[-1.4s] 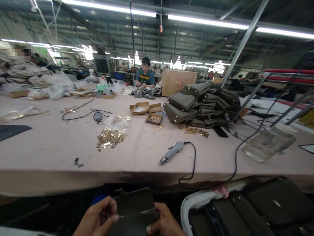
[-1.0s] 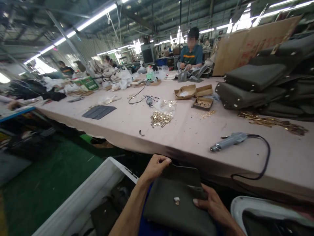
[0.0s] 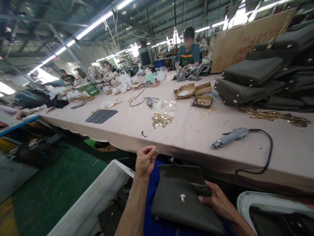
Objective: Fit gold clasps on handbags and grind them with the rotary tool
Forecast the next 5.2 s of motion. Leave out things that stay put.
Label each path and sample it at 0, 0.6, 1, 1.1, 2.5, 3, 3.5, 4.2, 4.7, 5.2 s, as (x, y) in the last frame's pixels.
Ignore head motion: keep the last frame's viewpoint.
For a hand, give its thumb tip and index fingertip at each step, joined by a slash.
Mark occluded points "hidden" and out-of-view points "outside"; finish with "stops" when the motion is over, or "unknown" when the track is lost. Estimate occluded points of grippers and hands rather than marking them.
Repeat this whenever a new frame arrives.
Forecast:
olive handbag: (184, 197) (184, 198) (185, 197) (185, 199) hidden hidden (188, 183) (183, 198) (182, 200) (181, 201)
gold clasp: hidden hidden hidden hidden hidden (294, 116) (262, 132) (178, 179) (177, 184) (176, 184)
left hand: (161, 149)/(162, 150) (174, 168)/(173, 167) (153, 145)/(152, 145) (150, 146)/(147, 144) unknown
right hand: (201, 199)/(191, 183) (200, 198)/(192, 183) (201, 200)/(194, 185) (201, 200)/(193, 185) (278, 142)/(280, 141) (298, 114)/(304, 116) (262, 136)/(259, 136) (181, 179)/(179, 181) (177, 179)/(176, 180) (176, 178)/(174, 180)

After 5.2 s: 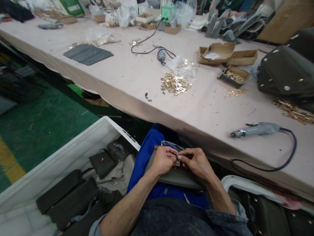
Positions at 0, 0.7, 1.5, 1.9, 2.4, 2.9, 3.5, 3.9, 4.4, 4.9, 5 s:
olive handbag: (180, 177) (178, 177) (175, 176) (182, 177) (184, 178) (185, 179) (184, 179) (183, 180) (186, 182) stops
gold clasp: (177, 161) (177, 159) (178, 159) (182, 154) (181, 153) (182, 153) (180, 154) (182, 154) (183, 154) stops
left hand: (179, 160)/(179, 155) (184, 159)/(178, 152) (179, 157)/(179, 154) (183, 156)/(183, 154) (184, 153)/(182, 154) (187, 157)/(185, 161) (185, 154)/(184, 161) (190, 158)/(187, 159) stops
right hand: (179, 156)/(176, 156) (180, 156)/(178, 158) (181, 163)/(177, 158) (185, 148)/(185, 157) (184, 150)/(182, 154) (185, 152)/(183, 156) (181, 149)/(180, 152) (184, 148)/(182, 151) (186, 153)/(183, 149) stops

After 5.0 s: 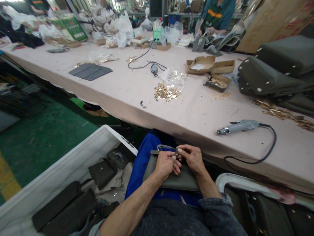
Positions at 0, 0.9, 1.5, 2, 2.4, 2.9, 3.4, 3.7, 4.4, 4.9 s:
olive handbag: (179, 180) (179, 177) (176, 165) (170, 164) (174, 158) (172, 159) (170, 160) (170, 166) (170, 172) (170, 173)
gold clasp: (177, 154) (177, 153) (176, 152) (169, 152) hidden hidden hidden (165, 150) (169, 151) (169, 152)
gold clasp backing plate: hidden hidden hidden hidden hidden hidden hidden (166, 117) (171, 149) (169, 151)
left hand: (180, 156)/(181, 158) (178, 155)/(182, 158) (174, 157)/(177, 156) (170, 156)/(168, 152) (167, 160)/(166, 152) unknown
right hand: (178, 150)/(177, 149) (178, 148)/(177, 149) (177, 149)/(175, 152) (168, 148)/(168, 151) (168, 122)/(167, 123) (166, 97)/(168, 94) (167, 98)/(168, 95) (166, 114)/(167, 114) (171, 146)/(171, 147) (169, 147)/(169, 149)

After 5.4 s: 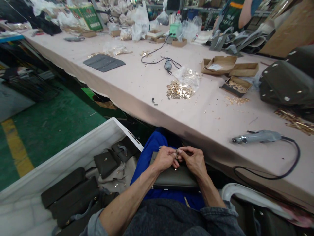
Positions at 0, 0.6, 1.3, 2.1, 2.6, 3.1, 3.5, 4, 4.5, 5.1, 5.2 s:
olive handbag: (176, 176) (175, 175) (182, 175) (183, 174) (184, 174) (180, 175) (180, 175) (180, 178) (171, 195) (174, 185) (173, 186)
gold clasp: (177, 153) (176, 154) (177, 156) (178, 154) (179, 153) (176, 153) (178, 153) (178, 157) (170, 154) (171, 158) (170, 159)
gold clasp backing plate: (177, 153) (177, 153) (177, 156) (178, 154) (179, 153) (176, 153) (178, 153) (178, 157) (170, 154) (171, 158) (170, 159)
left hand: (179, 155)/(181, 160) (177, 155)/(180, 159) (178, 157)/(182, 158) (180, 158)/(181, 159) (180, 156)/(183, 158) (176, 154)/(179, 154) (181, 155)/(184, 154) (181, 158)/(181, 159) (173, 158)/(174, 157) (173, 160)/(174, 159) (172, 161)/(174, 160)
right hand: (179, 150)/(179, 150) (179, 154)/(175, 151) (181, 156)/(176, 154) (182, 154)/(177, 154) (182, 154)/(178, 153) (177, 152)/(174, 152) (180, 150)/(177, 149) (179, 153)/(176, 152) (182, 187)/(177, 171) (171, 159)/(167, 155) (171, 160)/(166, 157)

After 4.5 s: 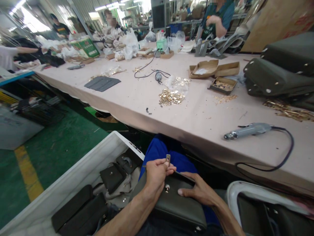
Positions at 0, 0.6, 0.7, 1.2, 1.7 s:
olive handbag: (172, 200) (173, 190) (173, 191) (171, 188) (171, 183)
right hand: (182, 191)/(177, 175) (169, 164)/(164, 161) (168, 165)/(164, 163) (168, 162)/(165, 162) (168, 160)/(165, 161)

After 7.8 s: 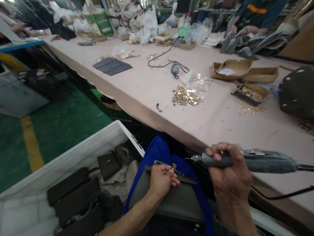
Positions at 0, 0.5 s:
gray corded rotary tool: (245, 161) (212, 165)
right hand: (234, 146)/(231, 154) (194, 154)/(195, 160)

